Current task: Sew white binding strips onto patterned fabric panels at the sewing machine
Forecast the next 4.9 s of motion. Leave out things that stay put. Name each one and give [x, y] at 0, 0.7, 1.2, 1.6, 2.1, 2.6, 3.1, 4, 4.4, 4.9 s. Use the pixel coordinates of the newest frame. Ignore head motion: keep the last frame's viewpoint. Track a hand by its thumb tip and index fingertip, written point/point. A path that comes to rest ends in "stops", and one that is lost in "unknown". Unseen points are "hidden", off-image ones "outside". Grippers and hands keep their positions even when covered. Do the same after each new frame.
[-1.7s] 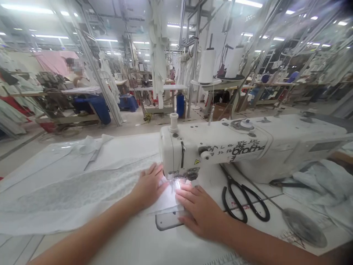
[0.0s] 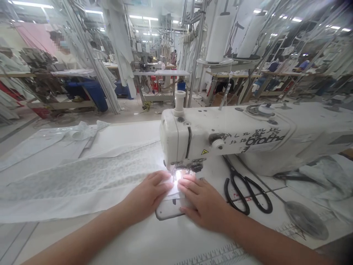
patterned fabric panel with white bound edges: [83, 180] [76, 179] [62, 183] [32, 215] hidden outside outside outside outside hidden
black scissors: [241, 184] [241, 184] [240, 184] [227, 212] outside outside outside outside [243, 199] [261, 198]
left hand: [167, 192]/[176, 187] [165, 181]/[175, 180] [165, 171]/[169, 174] unknown
right hand: [183, 209]/[177, 189] [188, 201]/[180, 191] [243, 196]/[249, 189] unknown

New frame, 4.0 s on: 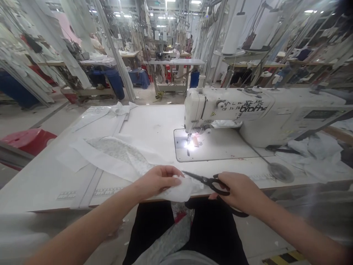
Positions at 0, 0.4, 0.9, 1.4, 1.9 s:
patterned fabric panel with white bound edges: [124, 158] [128, 156] [129, 155] [151, 189] [139, 186]
black scissors: [215, 184] [233, 148] [245, 146] stops
left hand: [180, 180]/[181, 178] [170, 174]/[173, 167] [175, 176]/[183, 166] [207, 221]/[206, 209] [181, 189]/[184, 180]
right hand: [211, 192]/[225, 192] [230, 159]/[228, 155] [184, 179]/[186, 182] [201, 217]/[204, 201] [194, 188]/[194, 200]

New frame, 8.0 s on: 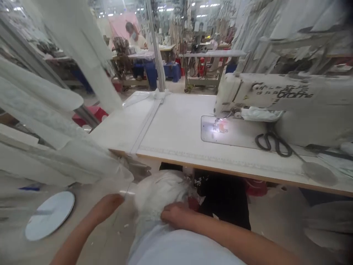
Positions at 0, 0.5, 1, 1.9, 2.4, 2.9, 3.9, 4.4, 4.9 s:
large leopard-patterned fabric panel: [160, 193] [170, 192] [169, 186] [161, 163] [153, 140] [170, 144] [186, 134] [181, 138] [181, 138]
right hand: [167, 219]/[168, 224] [183, 214]/[180, 216] [164, 202]/[165, 205] [224, 128]/[216, 118] [161, 177]/[160, 169] [211, 190]/[205, 187] unknown

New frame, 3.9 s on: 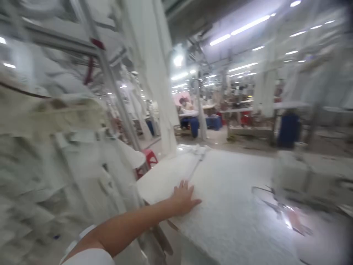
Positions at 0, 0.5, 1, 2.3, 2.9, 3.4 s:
large leopard-patterned fabric panel: [232, 210] [225, 213] stops
white binding strip: hidden [54, 89] hidden hidden hidden outside
left hand: [203, 202]/[199, 186] [71, 95]/[75, 93] unknown

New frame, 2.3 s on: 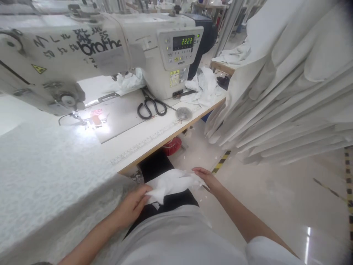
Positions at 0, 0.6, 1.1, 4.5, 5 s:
large leopard-patterned fabric panel: [52, 173] [52, 173] [52, 173] [37, 193] [39, 198]
white binding strip: [172, 183] [164, 193] [88, 212] [94, 172] [96, 171]
left hand: [149, 196]/[153, 198] [144, 189]/[156, 182] [84, 172]/[87, 168] [82, 154]/[86, 143] [77, 142]/[80, 132]
right hand: [194, 170]/[191, 171] [160, 168]/[156, 164] [95, 226]/[111, 226] unknown

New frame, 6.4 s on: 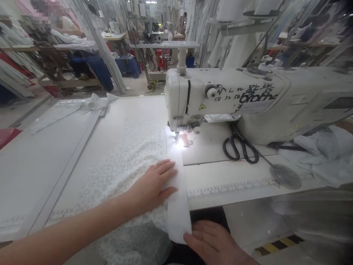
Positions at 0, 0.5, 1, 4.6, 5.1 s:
large leopard-patterned fabric panel: [130, 177] [130, 169] [132, 180] [111, 207] [111, 207]
white binding strip: [178, 195] [174, 182] [176, 182] [178, 186] [178, 186]
left hand: [175, 188]/[180, 173] [172, 171]/[175, 155] [171, 143]/[169, 134] [147, 138]/[119, 95] [184, 94]/[182, 85]
right hand: [195, 247]/[180, 241] [187, 200]/[180, 208] [182, 159]/[176, 164] [205, 186]/[199, 187] [205, 187]/[198, 187]

